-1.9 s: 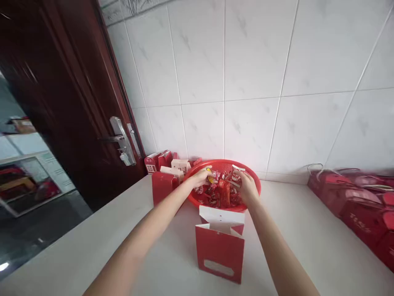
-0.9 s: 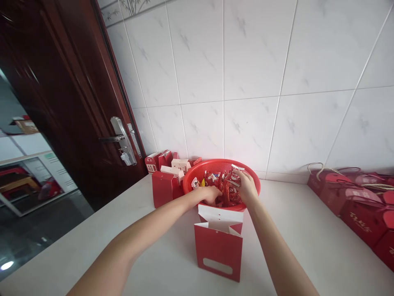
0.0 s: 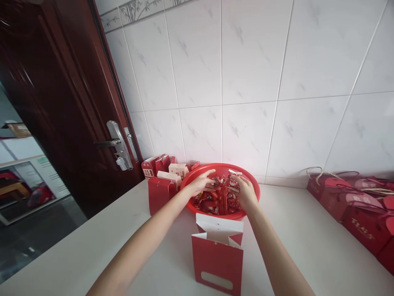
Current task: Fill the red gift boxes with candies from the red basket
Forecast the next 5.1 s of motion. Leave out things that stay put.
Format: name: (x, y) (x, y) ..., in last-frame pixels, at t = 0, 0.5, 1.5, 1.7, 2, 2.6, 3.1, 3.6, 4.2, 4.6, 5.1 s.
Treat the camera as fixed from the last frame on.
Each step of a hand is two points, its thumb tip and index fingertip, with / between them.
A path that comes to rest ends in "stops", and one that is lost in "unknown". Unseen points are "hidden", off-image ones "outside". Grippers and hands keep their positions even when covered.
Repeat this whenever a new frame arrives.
left hand: (215, 183)/(216, 171) (221, 189)/(219, 183) (217, 212)/(219, 211) (221, 193)/(222, 193) (221, 177)/(217, 182) (221, 175)/(216, 184) (223, 182)/(222, 183) (214, 221)/(212, 216) unknown
right hand: (230, 175)/(231, 176) (229, 174)/(230, 177) (230, 174)/(230, 177) (230, 174)/(230, 178) (223, 178)/(222, 180) (223, 179)/(224, 180) (222, 179)/(223, 181) (228, 176)/(229, 178) stops

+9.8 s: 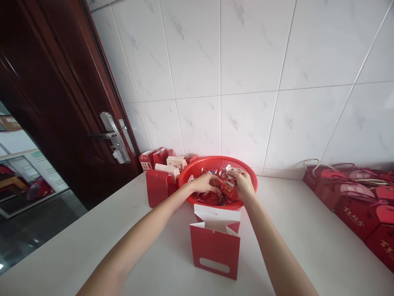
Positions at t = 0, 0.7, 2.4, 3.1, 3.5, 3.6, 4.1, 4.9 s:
left hand: (220, 194)/(223, 188) (221, 174)/(221, 169) unknown

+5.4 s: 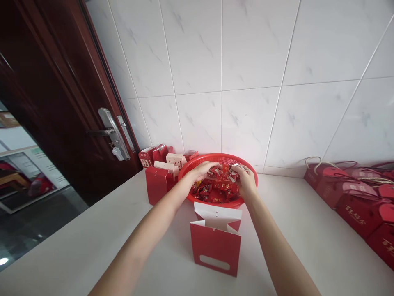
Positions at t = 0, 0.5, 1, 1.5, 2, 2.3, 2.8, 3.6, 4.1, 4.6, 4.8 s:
red gift box with oval window: (215, 242) (215, 242) (215, 242) (215, 242) (215, 242) (215, 242) (215, 242) (215, 242) (217, 239) (221, 235) (222, 234)
handful of red wrapped candies: (231, 178) (232, 178) (233, 177) (233, 176) (236, 175) (234, 176) (233, 176) (232, 174) (235, 198) (225, 201) (227, 204)
right hand: (231, 167)/(235, 166) (231, 166)/(235, 166) (231, 167)/(236, 168) (231, 167)/(236, 168) (238, 165)/(243, 166) (237, 165)/(242, 166) (235, 166)/(237, 165) (232, 161)/(234, 161) (224, 199)/(221, 193) (228, 205)/(222, 208) (229, 207)/(224, 213)

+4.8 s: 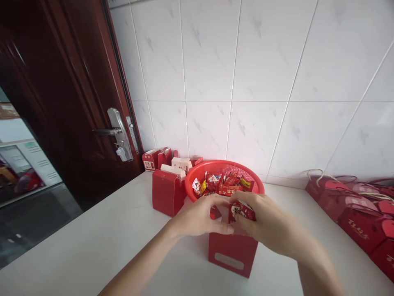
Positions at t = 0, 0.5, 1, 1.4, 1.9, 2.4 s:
right hand: (243, 216)/(239, 222) (243, 219)/(237, 223) (234, 210)/(233, 199) (243, 237)/(226, 212) (240, 229)/(231, 227) (244, 234)/(241, 234)

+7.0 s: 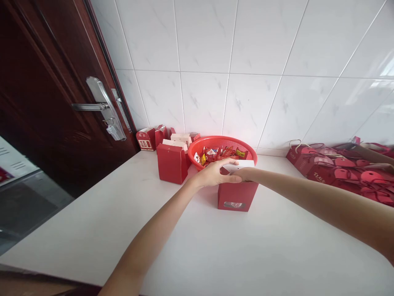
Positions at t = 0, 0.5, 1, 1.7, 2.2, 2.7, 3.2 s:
left hand: (242, 181)/(240, 164) (243, 182)/(240, 163) (242, 180)/(241, 163) (236, 166)/(232, 150) (234, 170)/(236, 168) (232, 170)/(237, 167) (230, 176)/(233, 174)

